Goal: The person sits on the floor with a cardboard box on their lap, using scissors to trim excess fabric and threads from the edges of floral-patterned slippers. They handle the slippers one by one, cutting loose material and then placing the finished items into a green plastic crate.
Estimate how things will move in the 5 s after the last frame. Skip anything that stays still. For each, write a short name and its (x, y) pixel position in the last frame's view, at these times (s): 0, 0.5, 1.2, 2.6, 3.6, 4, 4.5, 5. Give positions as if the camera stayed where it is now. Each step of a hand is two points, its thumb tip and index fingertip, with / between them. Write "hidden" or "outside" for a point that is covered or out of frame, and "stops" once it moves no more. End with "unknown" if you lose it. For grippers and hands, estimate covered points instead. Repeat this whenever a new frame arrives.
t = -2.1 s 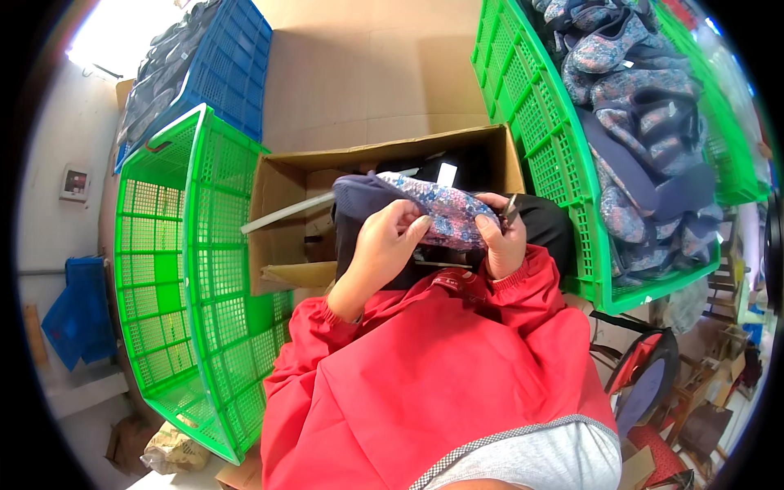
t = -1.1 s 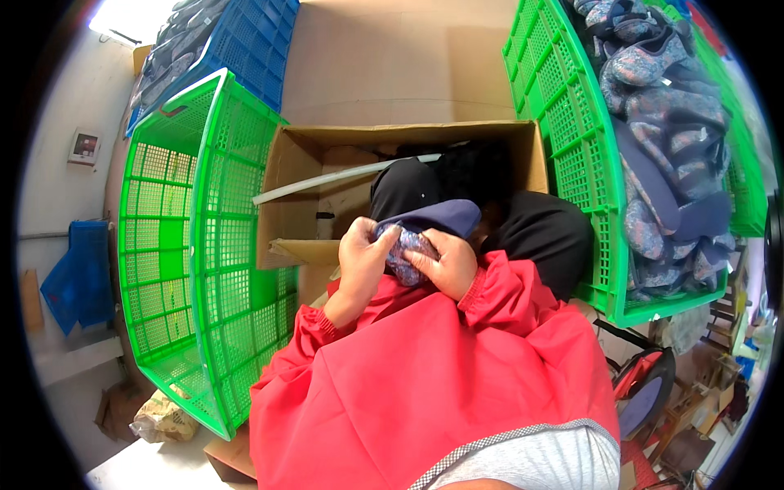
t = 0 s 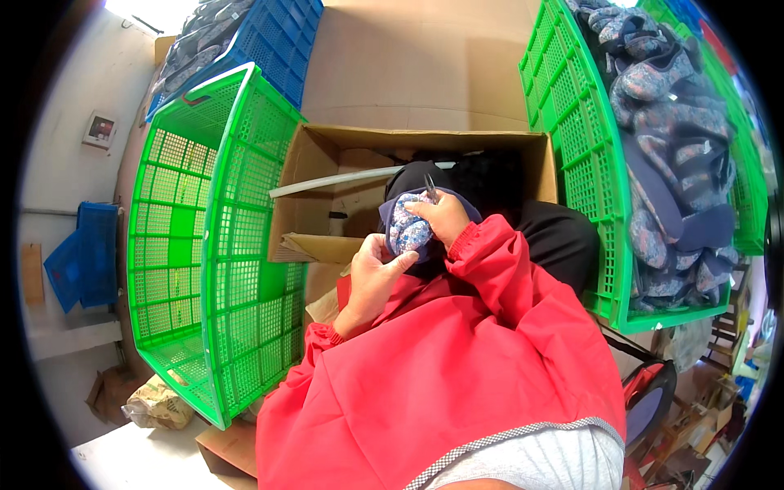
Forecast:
navy slipper with floral lining: (414, 220) (406, 217) (413, 227) (370, 216) (397, 227) (398, 230) (416, 225) (410, 250)
small black thread scissors: (431, 190) (426, 204) (467, 196) hidden (462, 199) (448, 208) (499, 200) (520, 205)
left hand: (412, 252)/(398, 248) (374, 236)/(372, 226) (399, 233)/(390, 214) (363, 194)/(363, 187) (329, 182)/(341, 161) (337, 187)/(344, 188) (336, 199)/(350, 191) (346, 242)/(351, 224)
right hand: (407, 206)/(407, 202) (412, 210)/(410, 211) (439, 207)/(437, 195) (404, 228)/(395, 212) (447, 211)/(435, 209) (440, 214)/(432, 198) (473, 196)/(473, 189) (514, 202)/(507, 186)

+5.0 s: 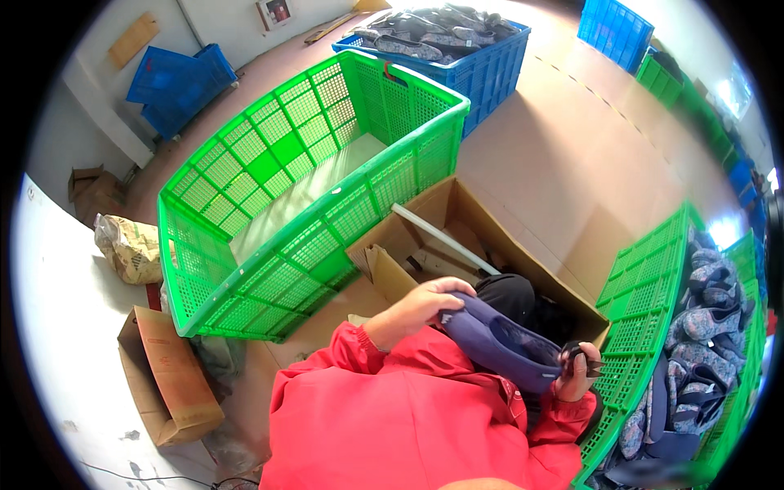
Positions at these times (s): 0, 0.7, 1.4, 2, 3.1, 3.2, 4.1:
navy slipper with floral lining: (500, 343) (322, 172) hidden hidden hidden hidden hidden
floral slipper with navy sole: (658, 399) (658, 399) (658, 399) (660, 398) (718, 342) (714, 334) (485, 339)
small black thread scissors: (581, 361) (575, 353) (571, 363) hidden hidden (540, 354) (540, 362)
left hand: (460, 303)/(471, 293) (395, 235)/(393, 228) (574, 351)/(582, 343) (644, 419)/(663, 418) (719, 342)/(732, 310) (717, 326)/(732, 295) (516, 348)/(523, 340)
right hand: (579, 357)/(582, 344) (579, 348)/(578, 338) (563, 354)/(562, 349) (541, 342)/(540, 337) (530, 346)/(529, 342) (531, 348)/(530, 344) (527, 361)/(522, 351)

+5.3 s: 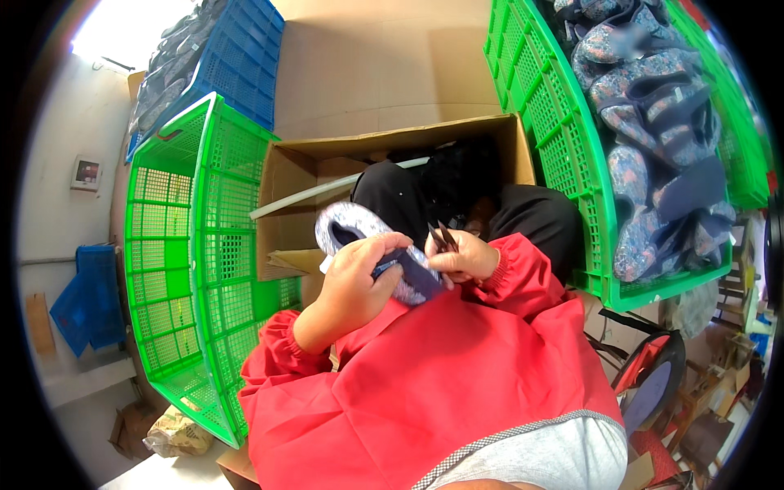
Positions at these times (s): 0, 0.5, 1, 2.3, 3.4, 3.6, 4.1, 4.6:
floral slipper with navy sole: (377, 251) (412, 278) (413, 271) (423, 271) stops
small black thread scissors: (442, 239) (467, 224) (477, 195) (459, 233) (460, 229) (460, 229) (463, 225) (458, 233)
left hand: (396, 269)/(405, 242) (422, 241)/(426, 228) (426, 232)/(415, 234) (438, 213)/(442, 222) (445, 213)/(454, 219) (444, 213)/(454, 219) (445, 211)/(454, 216) (434, 223)/(439, 201)
right hand: (430, 264)/(432, 258) (438, 251)/(432, 230) (456, 196)/(443, 203) (458, 243)/(459, 233) (460, 239)/(460, 237) (459, 239)/(460, 238) (468, 228)/(467, 233) (468, 241)/(454, 234)

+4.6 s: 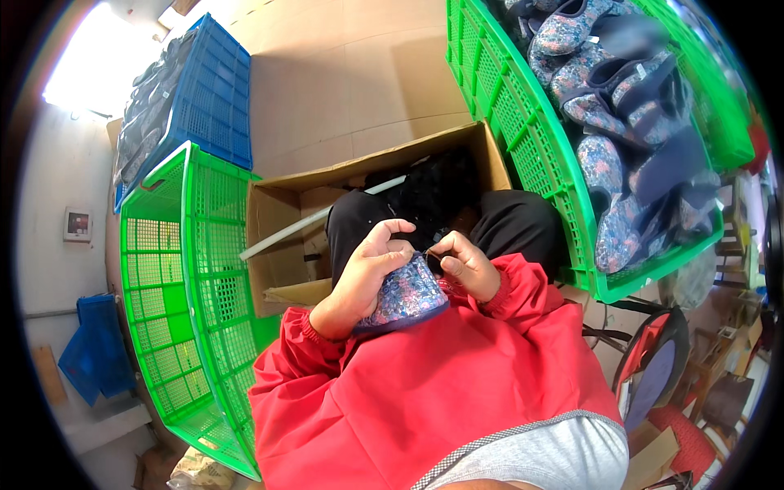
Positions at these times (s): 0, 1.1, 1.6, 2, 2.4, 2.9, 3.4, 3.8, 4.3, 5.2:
floral slipper with navy sole: (407, 294) (408, 292) (396, 282) (395, 253) (396, 251) (394, 243) (405, 278) (380, 282) (388, 287) (398, 275)
small black thread scissors: (435, 254) (430, 243) (454, 217) (475, 210) (473, 213) (465, 223) (450, 207) (396, 253) (410, 239) (399, 257)
left hand: (408, 249)/(412, 226) (404, 252)/(400, 227) (395, 247)/(402, 221) (312, 243)/(313, 226) (342, 254)/(351, 241) (358, 273)/(346, 238) (366, 289)/(363, 268) (369, 288)/(360, 263) (385, 294)/(374, 278) (370, 260)/(367, 263)
right hand: (445, 260)/(432, 255) (438, 243)/(431, 245) (438, 226)/(433, 214) (458, 221)/(457, 219) (461, 220)/(456, 222) (457, 226)/(450, 226) (431, 220)/(424, 207) (384, 275)/(376, 260) (393, 251)/(387, 245) (401, 269)/(399, 256)

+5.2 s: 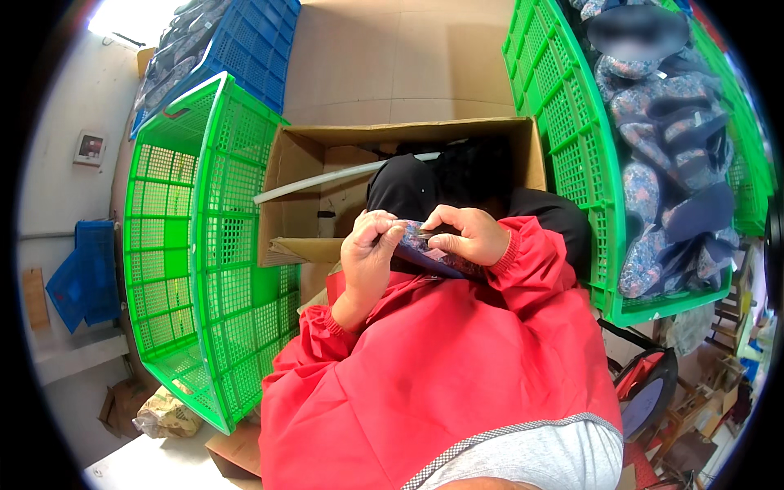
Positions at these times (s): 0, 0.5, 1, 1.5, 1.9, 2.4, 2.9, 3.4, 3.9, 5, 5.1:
floral slipper with navy sole: (426, 250) (427, 250) (425, 251) (429, 239) (429, 235) (442, 238) (446, 275) (446, 267) (439, 265) (440, 230) (418, 213)
small black thread scissors: (431, 232) (427, 233) (427, 232) (462, 216) (469, 214) (455, 226) (442, 238) (452, 243) (446, 246) (524, 209) (525, 207)
left hand: (400, 228)/(397, 231) (404, 216)/(405, 220) (403, 212)/(406, 215) (353, 206)/(351, 199) (365, 239)/(365, 229) (417, 254)/(424, 233) (429, 270)/(428, 258) (431, 241)/(426, 238) (431, 235)/(426, 234) (406, 238)/(404, 212) (390, 231)/(377, 207)
right hand: (431, 244)/(429, 231) (428, 242)/(430, 230) (426, 239)/(430, 231) (449, 227)/(446, 215) (455, 222)/(458, 216) (445, 213)/(450, 218) (432, 252)/(435, 237) (458, 242)/(454, 236) (445, 258)/(443, 247) (503, 212)/(508, 205) (504, 209)/(509, 197)

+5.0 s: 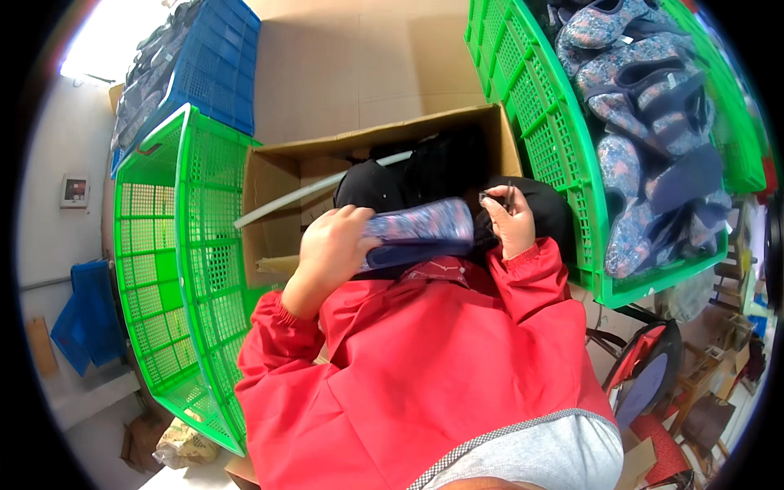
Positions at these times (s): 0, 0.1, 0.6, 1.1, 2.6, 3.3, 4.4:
floral slipper with navy sole: (414, 233) (390, 219) (418, 225) (424, 230) (408, 260) (402, 285) (371, 217)
small black thread scissors: (500, 200) (500, 198) (465, 157) (449, 146) (441, 194) (433, 235) (452, 219)
left hand: (380, 245)/(375, 220) (364, 240)/(348, 218) (398, 262)/(388, 248) (429, 203)/(415, 152) (390, 222)/(395, 210) (357, 242)/(406, 251) (374, 218)/(367, 218)
right hand: (479, 206)/(483, 198) (478, 203)/(483, 189) (445, 186)/(456, 144) (434, 178)/(439, 144) (433, 214)/(423, 206) (421, 250)/(403, 235) (427, 229)/(431, 218)

